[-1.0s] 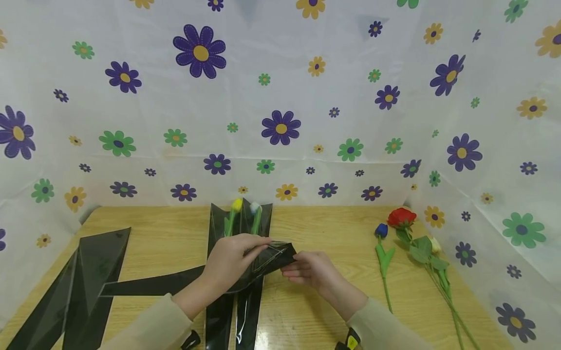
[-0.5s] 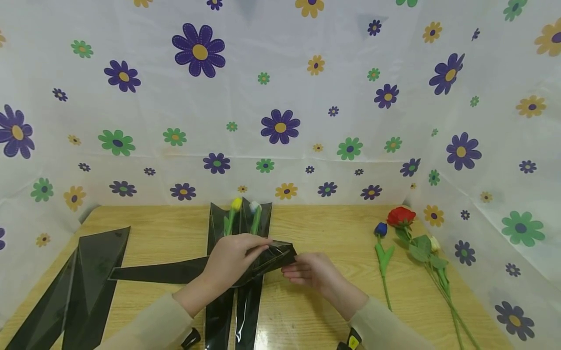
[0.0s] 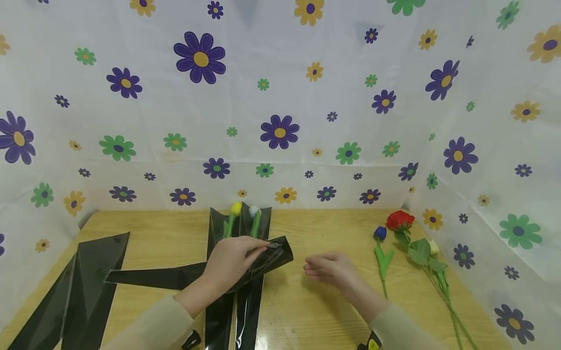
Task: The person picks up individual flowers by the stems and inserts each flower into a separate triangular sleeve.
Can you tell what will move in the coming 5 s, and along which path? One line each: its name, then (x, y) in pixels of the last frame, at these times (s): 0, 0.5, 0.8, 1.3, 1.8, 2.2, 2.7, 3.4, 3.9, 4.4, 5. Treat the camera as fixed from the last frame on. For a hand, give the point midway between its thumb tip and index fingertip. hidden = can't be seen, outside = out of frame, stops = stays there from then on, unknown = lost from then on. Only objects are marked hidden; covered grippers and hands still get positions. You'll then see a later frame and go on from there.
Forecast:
blue tulip with green stem: (383, 273) (383, 273) (383, 273) (383, 273) (383, 275) (384, 274) (382, 272) (359, 244) (355, 225) (342, 221) (325, 224)
right hand: (297, 254) (347, 252) (372, 253) (374, 267) (368, 275) (371, 274) (369, 271) (346, 239) (342, 221) (327, 219) (311, 223)

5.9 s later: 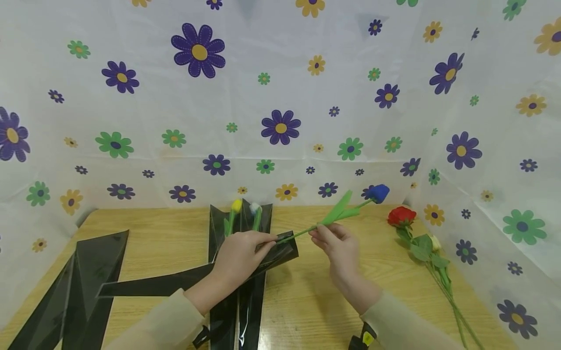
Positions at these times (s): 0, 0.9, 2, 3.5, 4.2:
black triangular flower sleeve: (202, 276) (208, 266) (204, 272) (204, 278) (211, 263)
blue tulip with green stem: (319, 226) (293, 248) (290, 246) (275, 251) (278, 253)
right hand: (305, 223) (282, 244) (314, 227) (294, 233) (282, 243)

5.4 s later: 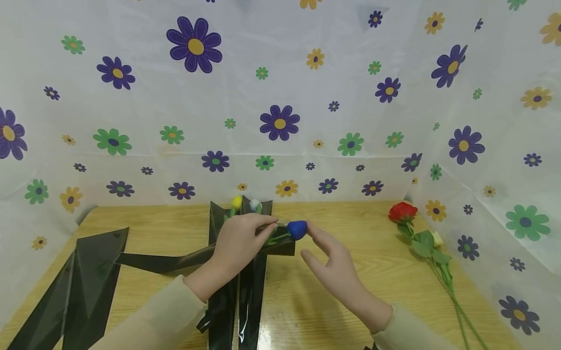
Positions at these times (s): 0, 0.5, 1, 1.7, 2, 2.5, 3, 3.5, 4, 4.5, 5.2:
black triangular flower sleeve: (206, 257) (206, 259) (212, 251) (213, 244) (214, 242) (222, 247) (222, 247) (234, 250) (237, 255) (248, 269) (277, 264)
blue tulip with green stem: (265, 242) (265, 243) (280, 235) (278, 230) (278, 221) (289, 234) (288, 232) (252, 244) (251, 251) (264, 257) (286, 249)
left hand: (270, 220) (271, 221) (278, 218) (278, 215) (278, 206) (288, 217) (284, 220) (252, 217) (225, 248) (230, 265) (259, 265)
right hand: (294, 232) (294, 233) (283, 236) (301, 221) (290, 231) (263, 244) (271, 239) (278, 240) (283, 240) (290, 228) (292, 222)

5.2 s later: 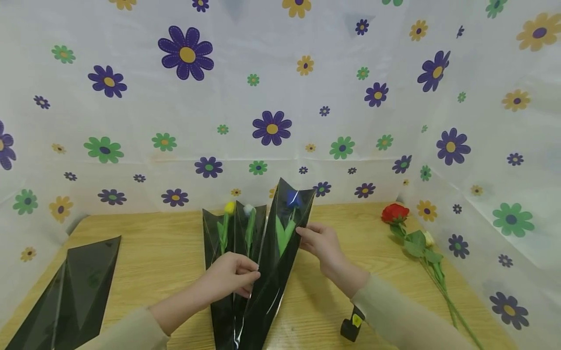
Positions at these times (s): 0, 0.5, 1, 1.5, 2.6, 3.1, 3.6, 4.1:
black triangular flower sleeve: (272, 267) (281, 272) (281, 278) (279, 275) (279, 274) stops
left hand: (254, 269) (264, 273) (263, 278) (262, 273) (259, 270) (232, 255) (189, 252) (150, 248)
right hand: (286, 226) (283, 223) (279, 230) (278, 230) (282, 229) (276, 223) (255, 223) (238, 222)

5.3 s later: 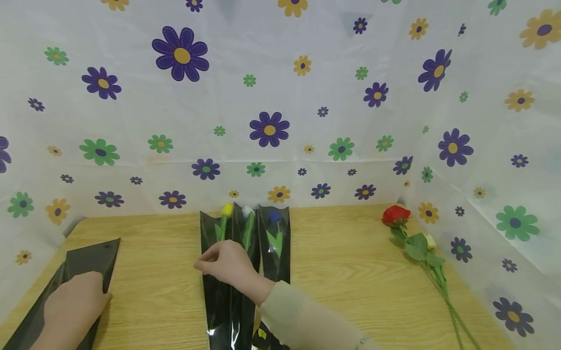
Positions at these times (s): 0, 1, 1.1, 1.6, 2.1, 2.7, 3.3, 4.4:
black triangular flower sleeve: (85, 277) (141, 305) (150, 305) (158, 302) (175, 260) (167, 250) (190, 271) (191, 272)
left hand: (111, 293) (152, 268) (155, 268) (164, 249) (193, 252) (194, 250) (207, 253) (256, 235)
right hand: (194, 259) (194, 258) (194, 257) (194, 243) (223, 217) (247, 217) (260, 230) (259, 236)

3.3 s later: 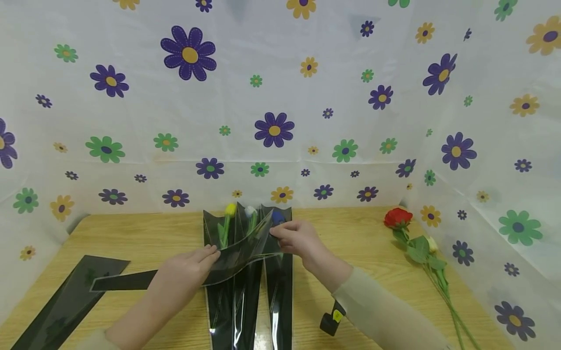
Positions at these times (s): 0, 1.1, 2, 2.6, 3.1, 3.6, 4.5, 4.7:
black triangular flower sleeve: (197, 269) (197, 270) (196, 286) (193, 280) (200, 300) (200, 303) (194, 306) (194, 308)
left hand: (211, 252) (259, 234) (253, 229) (254, 231) (254, 234) (251, 236) stops
right hand: (264, 230) (263, 236) (277, 241) (278, 246) (288, 240) (333, 217) (394, 215) (396, 218)

